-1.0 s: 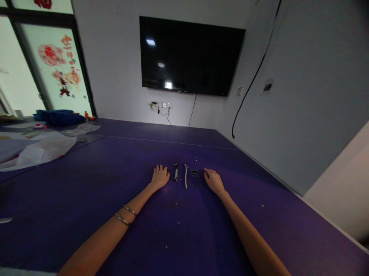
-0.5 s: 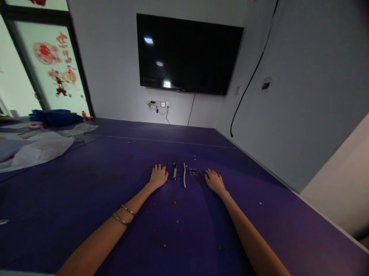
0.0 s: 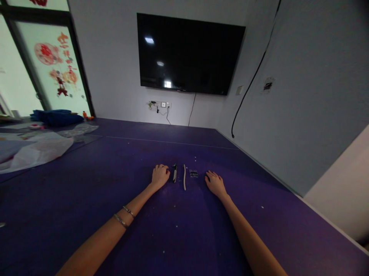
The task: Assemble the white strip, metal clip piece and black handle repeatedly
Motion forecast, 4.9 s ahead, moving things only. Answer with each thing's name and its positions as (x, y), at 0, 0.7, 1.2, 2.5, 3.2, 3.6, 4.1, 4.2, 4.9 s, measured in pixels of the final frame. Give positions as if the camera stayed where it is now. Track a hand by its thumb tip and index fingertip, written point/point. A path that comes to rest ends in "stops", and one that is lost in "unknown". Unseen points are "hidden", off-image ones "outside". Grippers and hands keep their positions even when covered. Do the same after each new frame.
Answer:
white toothbrush-like strip: (184, 177) (184, 177) (184, 177) (184, 177) (184, 177) (184, 177) (184, 177) (185, 178) (202, 153)
black and silver razor handle: (176, 173) (173, 170) (171, 168) (166, 171) (175, 161) (178, 162) stops
left hand: (168, 171)/(168, 170) (179, 170)/(176, 169) (173, 163)/(173, 167) (168, 167)/(167, 170) (178, 159)/(178, 159) (182, 163)/(178, 160) (183, 163)/(178, 160) (183, 164)/(178, 161) (184, 166)/(181, 164)
right hand: (207, 177)/(206, 173) (207, 177)/(206, 173) (207, 177)/(206, 173) (207, 178)/(206, 173) (206, 177)/(205, 173) (207, 177)/(206, 173) (183, 175)/(188, 178) (182, 177)/(186, 179) (207, 158)/(203, 155)

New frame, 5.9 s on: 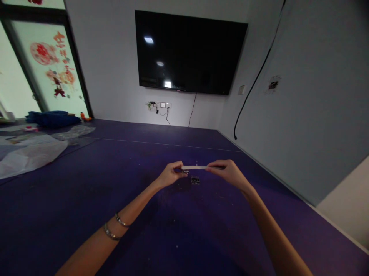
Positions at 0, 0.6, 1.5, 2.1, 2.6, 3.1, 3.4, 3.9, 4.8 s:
white toothbrush-like strip: (202, 167) (204, 168) (206, 168) (208, 169) (209, 173) (207, 170) (205, 170) (204, 170) (203, 173)

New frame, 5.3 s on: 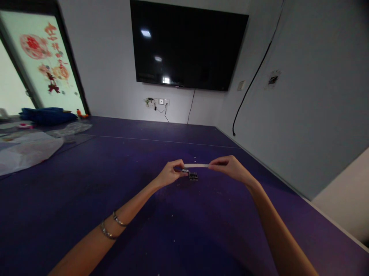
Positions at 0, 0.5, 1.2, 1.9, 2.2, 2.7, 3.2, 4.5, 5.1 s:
white toothbrush-like strip: (205, 166) (207, 170) (203, 152) (201, 172) (199, 173) (198, 176) stops
black and silver razor handle: (180, 171) (181, 170) (178, 165) (179, 163) (179, 163) (179, 163) (179, 163) stops
left hand: (188, 175)/(184, 173) (189, 174)/(185, 172) (184, 165)/(179, 165) (181, 162)/(183, 164) (181, 164)/(183, 164) (181, 164)/(183, 163) (182, 164)/(183, 164) (183, 166)/(184, 165) (185, 167)/(184, 166)
right hand: (210, 167)/(209, 168) (212, 170)/(210, 170) (208, 159)/(206, 150) (202, 175)/(197, 166) (202, 179)/(196, 169) (202, 181)/(197, 171) (201, 184)/(198, 172) stops

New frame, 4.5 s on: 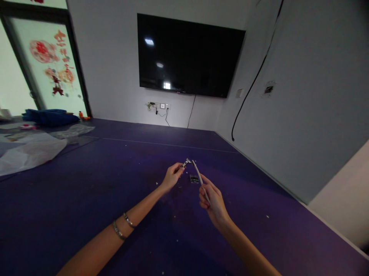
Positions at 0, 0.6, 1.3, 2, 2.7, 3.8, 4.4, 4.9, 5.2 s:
white toothbrush-like strip: (201, 179) (199, 180) (197, 180) (209, 159) (202, 171) stops
black and silver razor handle: (183, 166) (183, 167) (182, 166) (178, 164) (183, 166) (183, 168) (186, 174) stops
left hand: (185, 168)/(186, 168) (186, 169)/(185, 169) (187, 169)/(184, 169) (182, 165)/(182, 167) (185, 168)/(187, 170) (187, 169)/(188, 171) (188, 170)/(189, 175) stops
right hand: (203, 186)/(200, 175) (200, 186)/(198, 174) (199, 185)/(195, 174) (208, 162)/(207, 158) (201, 170)/(201, 178) stops

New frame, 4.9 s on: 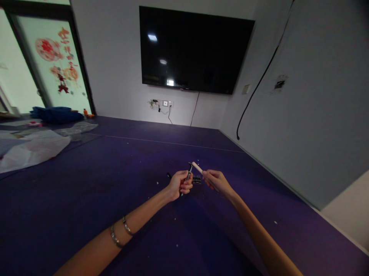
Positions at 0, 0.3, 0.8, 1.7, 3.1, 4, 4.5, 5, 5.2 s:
white toothbrush-like strip: (204, 173) (206, 173) (208, 167) (203, 173) (198, 179) (188, 180) (187, 185) (189, 185) (191, 183)
black and silver razor handle: (188, 176) (187, 174) (185, 170) (184, 173) (181, 166) stops
left hand: (190, 171)/(192, 178) (189, 168)/(190, 176) (187, 172)/(190, 173) (187, 176)/(192, 173) (185, 166)/(186, 170) stops
right hand: (203, 172)/(205, 180) (205, 172)/(206, 180) (210, 169)/(205, 169) (207, 177)/(199, 172) (195, 170)/(192, 172) (187, 171)/(185, 176) stops

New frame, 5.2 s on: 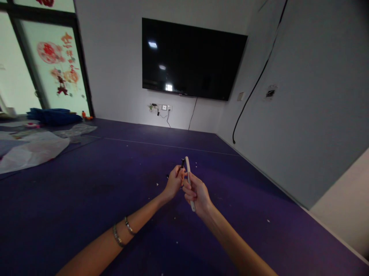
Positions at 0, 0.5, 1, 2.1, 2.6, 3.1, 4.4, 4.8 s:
white toothbrush-like strip: (190, 182) (188, 184) (192, 163) (196, 171) stops
black and silver razor handle: (181, 167) (180, 167) (177, 175) (183, 181) stops
left hand: (185, 168)/(184, 173) (183, 168)/(183, 172) (181, 170)/(181, 173) (185, 181)/(186, 181) stops
right hand: (189, 173)/(187, 178) (187, 174)/(185, 179) (191, 165)/(190, 167) (189, 169)/(191, 174) stops

